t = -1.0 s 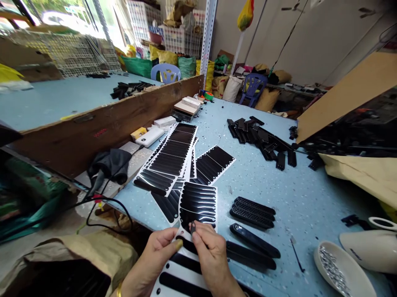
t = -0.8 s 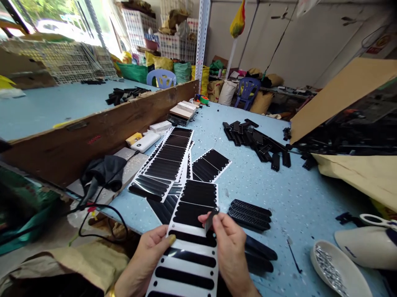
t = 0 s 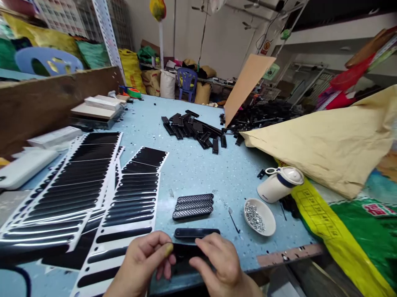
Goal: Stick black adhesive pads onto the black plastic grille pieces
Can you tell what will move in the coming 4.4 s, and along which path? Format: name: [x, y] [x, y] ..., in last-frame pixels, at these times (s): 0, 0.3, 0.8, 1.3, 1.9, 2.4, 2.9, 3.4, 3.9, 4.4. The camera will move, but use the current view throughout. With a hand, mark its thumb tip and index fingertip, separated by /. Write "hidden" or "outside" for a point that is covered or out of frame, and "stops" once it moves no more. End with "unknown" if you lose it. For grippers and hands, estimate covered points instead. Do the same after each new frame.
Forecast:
black adhesive pad strip: [186, 249] [198, 232] [211, 216] [210, 214] [191, 218] [189, 219] [190, 219] [190, 219] [190, 218] [195, 218]
black plastic grille piece: [192, 214] [192, 214] [192, 214] [193, 220] [191, 223] [190, 224] [190, 223] [190, 224] [190, 223] [195, 222]
left hand: [179, 242]/[175, 254] [175, 233]/[172, 227] [176, 225]/[173, 224] [175, 222]/[176, 214] [173, 221]/[177, 220] [173, 222]/[176, 221] [173, 221]/[178, 216] [173, 221]/[180, 221] stops
right hand: [195, 259]/[190, 245] [225, 245]/[217, 237] [217, 223]/[213, 221] [219, 219]/[214, 216] [205, 220]/[200, 217] [202, 220]/[198, 220] [202, 221]/[198, 219] [202, 220]/[196, 216] [202, 221]/[199, 214] [218, 214]/[213, 209]

